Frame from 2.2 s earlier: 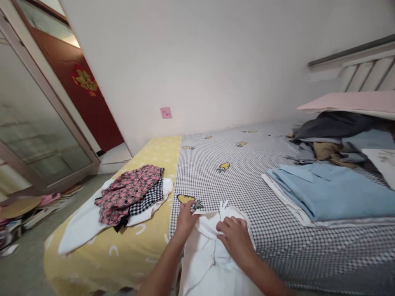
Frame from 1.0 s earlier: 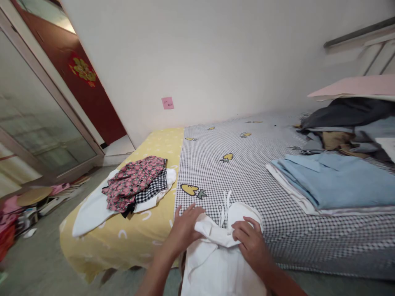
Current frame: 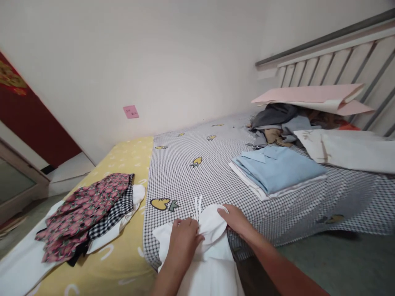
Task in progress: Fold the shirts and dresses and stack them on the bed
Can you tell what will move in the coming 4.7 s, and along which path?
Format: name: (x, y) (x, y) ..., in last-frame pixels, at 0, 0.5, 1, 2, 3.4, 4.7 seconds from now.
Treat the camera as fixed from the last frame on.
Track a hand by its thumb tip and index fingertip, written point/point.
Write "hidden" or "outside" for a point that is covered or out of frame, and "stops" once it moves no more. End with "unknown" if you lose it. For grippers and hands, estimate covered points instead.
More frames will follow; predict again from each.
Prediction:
white collared blouse with ties: (204, 255) (204, 268) (212, 285) (212, 285) (198, 270) (196, 266)
left hand: (201, 238)/(198, 235) (194, 249)/(196, 256) (202, 261)/(203, 270) (204, 264)/(205, 275) (133, 242)/(132, 237) (172, 295)/(166, 269)
right hand: (216, 210)/(217, 215) (230, 212)/(228, 221) (232, 235)/(218, 225) (229, 229)/(221, 209) unknown

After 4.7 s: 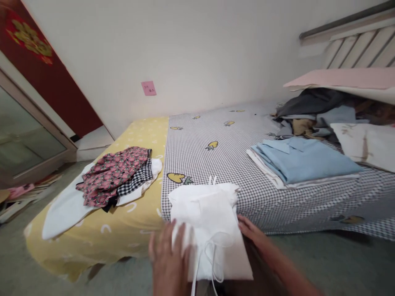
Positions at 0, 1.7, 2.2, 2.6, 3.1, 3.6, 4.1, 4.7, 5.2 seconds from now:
white collared blouse with ties: (207, 229) (209, 175) (209, 176) (208, 181) (208, 180) (211, 176) (213, 172) (211, 183) (209, 180)
left hand: (186, 244)/(183, 225) (181, 191)/(189, 186) (193, 187)/(188, 187) (186, 191)/(182, 189) (181, 158)/(182, 156) (187, 159)/(187, 157) (192, 154)/(191, 160) (181, 174)/(183, 175) (196, 186)/(194, 184)
right hand: (239, 221)/(235, 217) (206, 184)/(204, 173) (240, 178)/(240, 174) (237, 184)/(234, 179) (216, 151)/(216, 147) (221, 149)/(223, 150) (224, 148)/(226, 151) (238, 164)/(236, 166) (233, 185)/(232, 180)

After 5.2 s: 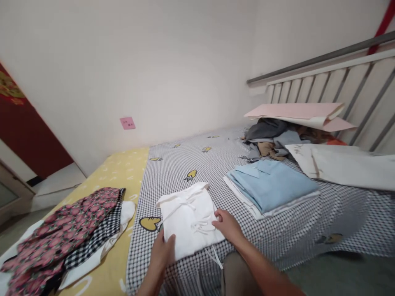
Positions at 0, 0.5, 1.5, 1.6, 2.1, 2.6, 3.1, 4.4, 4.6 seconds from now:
white collared blouse with ties: (189, 220) (193, 225) (193, 226) (194, 225) (197, 223) (199, 225) (197, 231) (192, 231) (193, 230)
left hand: (174, 233)/(172, 230) (169, 235)/(173, 245) (189, 224)/(185, 210) (189, 224)/(185, 210) (191, 224)/(186, 210) (190, 225)/(186, 210) (190, 224)/(186, 210) (169, 266)/(166, 266) (172, 269)/(165, 266)
right hand: (215, 223)/(214, 216) (216, 215)/(216, 219) (198, 216)/(199, 204) (199, 216)/(199, 205) (200, 186)/(202, 182) (206, 184)/(208, 177) (202, 214)/(202, 202) stops

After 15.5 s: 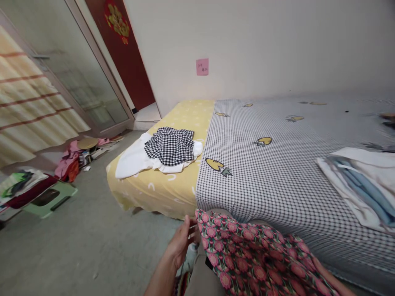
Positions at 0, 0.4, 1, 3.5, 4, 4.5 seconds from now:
pink floral top: hidden (262, 263) (270, 198) (250, 182) (265, 144) (302, 52)
left hand: (187, 214)/(201, 222) (208, 211)/(207, 219) (198, 107)/(187, 114) (196, 192)/(199, 183) unknown

